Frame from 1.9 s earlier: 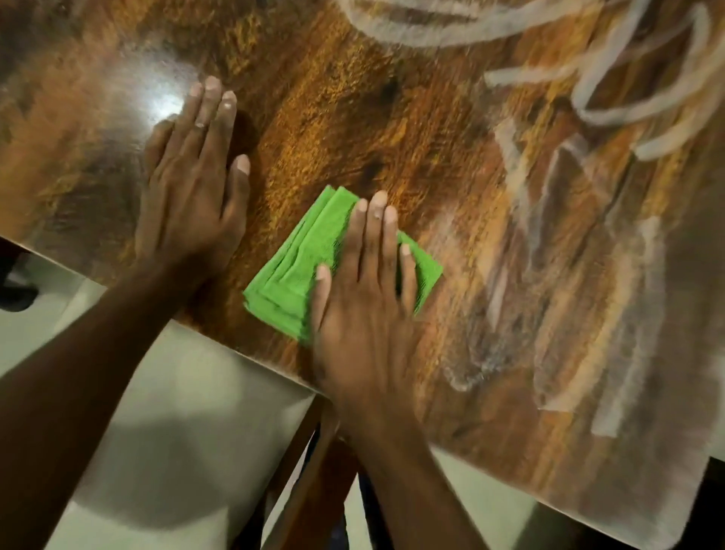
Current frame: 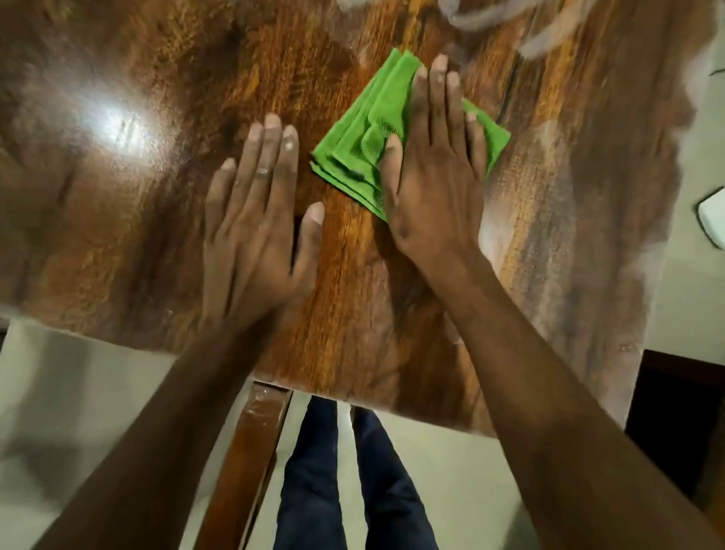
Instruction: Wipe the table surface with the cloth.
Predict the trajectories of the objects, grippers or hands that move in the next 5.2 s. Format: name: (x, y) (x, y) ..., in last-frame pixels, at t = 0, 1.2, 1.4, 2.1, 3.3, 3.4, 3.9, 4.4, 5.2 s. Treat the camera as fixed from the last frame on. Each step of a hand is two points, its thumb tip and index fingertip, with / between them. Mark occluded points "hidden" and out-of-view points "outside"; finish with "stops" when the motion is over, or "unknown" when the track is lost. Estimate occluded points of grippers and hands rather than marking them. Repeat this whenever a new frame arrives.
green cloth: (406, 138) (459, 346) (496, 312) (533, 358) (601, 358) (611, 319) (659, 102) (588, 322) (613, 157)
left hand: (304, 197)/(270, 129) (387, 223)/(379, 159) (393, 226)/(383, 162) (394, 230)/(383, 162) (400, 235)/(386, 166) (397, 236)/(381, 167) (398, 233)/(378, 166) (394, 231)/(375, 167) (524, 285)/(454, 257)
right hand: (410, 123)/(447, 66) (454, 371)/(487, 301) (495, 326)/(534, 259) (533, 382)/(554, 309) (585, 372)/(623, 320) (596, 327)/(637, 277) (656, 120)/(683, 64) (571, 331)/(586, 269) (595, 172)/(581, 114)

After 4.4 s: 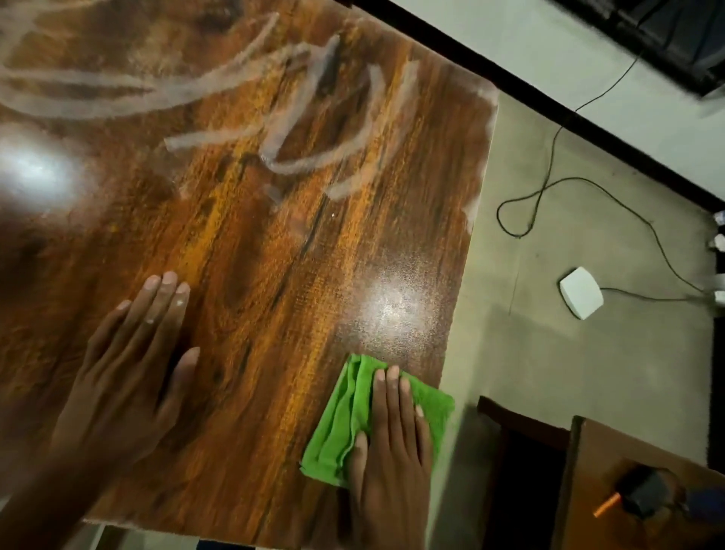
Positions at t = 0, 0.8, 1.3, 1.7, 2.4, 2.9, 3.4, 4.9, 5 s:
green cloth: (374, 424) (389, 285) (371, 307) (278, 428) (365, 456) (344, 414) (338, 395) (320, 340) (294, 325)
left hand: (192, 348)/(181, 287) (302, 400)/(235, 377) (303, 396)/(244, 375) (216, 523)/outside outside (257, 510)/(186, 539) (255, 516)/outside (323, 440)/(260, 459) (324, 435)/(260, 457)
right hand: (361, 433)/(378, 374) (377, 296)/(363, 251) (351, 320)/(331, 274) (264, 466)/(209, 439) (351, 504)/(320, 464) (337, 443)/(296, 409) (326, 422)/(285, 383) (313, 358)/(267, 321) (286, 343)/(239, 305)

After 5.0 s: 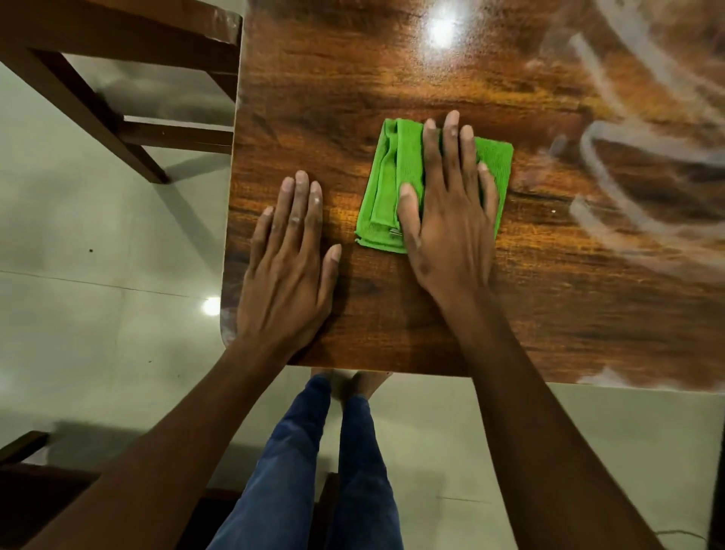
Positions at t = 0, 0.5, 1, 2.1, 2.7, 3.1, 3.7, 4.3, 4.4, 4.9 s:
green cloth: (433, 189) (446, 294) (488, 281) (529, 280) (574, 314) (587, 324) (606, 338) (622, 319) (607, 345) (616, 175)
left hand: (332, 243)/(306, 186) (402, 247)/(382, 183) (401, 252)/(383, 193) (398, 247)/(380, 189) (388, 256)/(380, 200) unknown
right hand: (414, 185)/(445, 127) (428, 298)/(463, 243) (468, 280)/(504, 226) (515, 268)/(546, 215) (561, 332)/(595, 280) unknown

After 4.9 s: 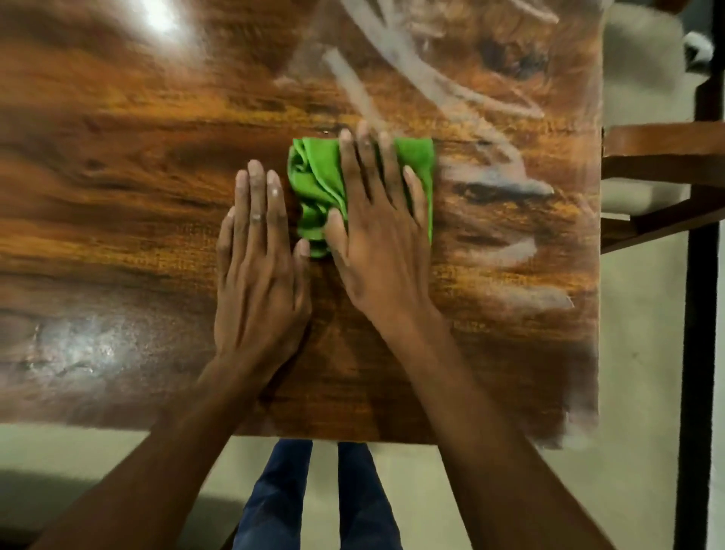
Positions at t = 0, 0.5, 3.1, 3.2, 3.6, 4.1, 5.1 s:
green cloth: (362, 195) (400, 115) hidden (485, 299) (496, 298) (508, 328) (534, 309)
right hand: (337, 210)/(360, 136) (380, 131)/(397, 60) unknown

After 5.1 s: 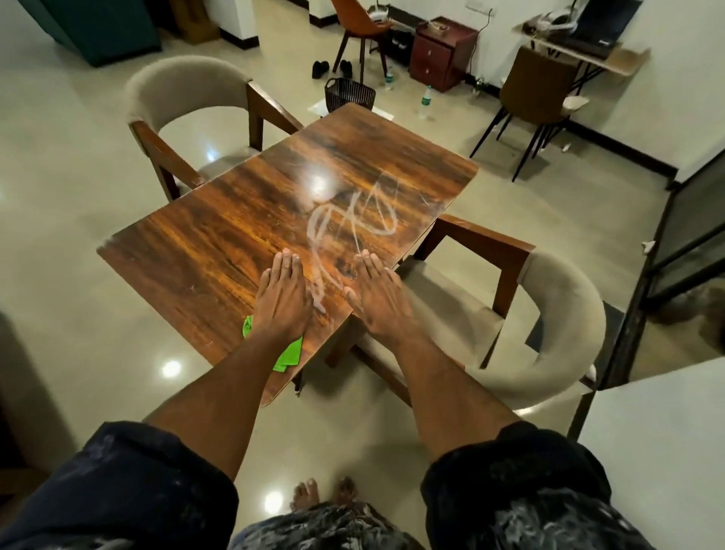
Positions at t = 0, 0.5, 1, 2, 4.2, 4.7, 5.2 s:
green cloth: (273, 342) (273, 342) (273, 342) (273, 342) hidden hidden (336, 276)

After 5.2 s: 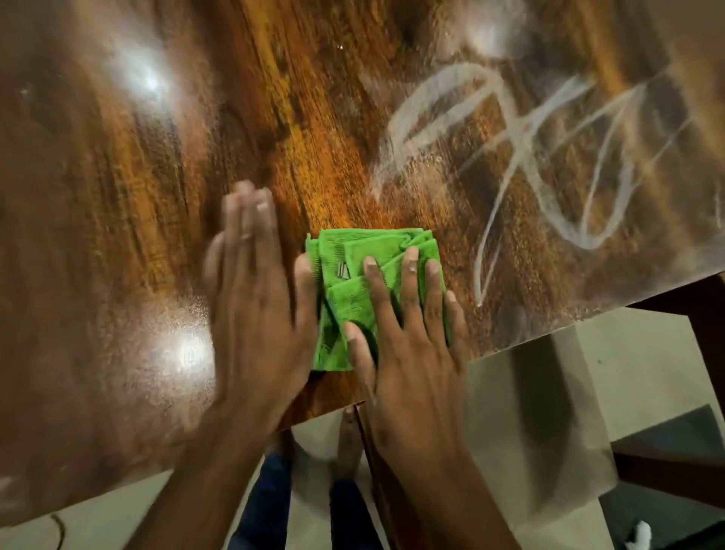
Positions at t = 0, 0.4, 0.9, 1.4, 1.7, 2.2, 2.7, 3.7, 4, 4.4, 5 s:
green cloth: (378, 299) (368, 117) (433, 265) (391, 59) (489, 246) (462, 62) (534, 257) (537, 283) (548, 306) stops
left hand: (289, 252)/(248, 191) (316, 219)/(277, 171) (333, 221)/(284, 168) (334, 223)/(285, 170) (334, 223)/(285, 171) (335, 224)/(288, 172) (334, 227)/(287, 172) (360, 228)/(302, 174) unknown
right hand: (360, 323)/(387, 264) (342, 130)/(364, 73) (416, 295)/(432, 231) (382, 83)/(387, 31) (484, 279)/(497, 221) (448, 78)/(457, 31) (526, 289)/(542, 233) (585, 316)/(584, 258) outside unknown

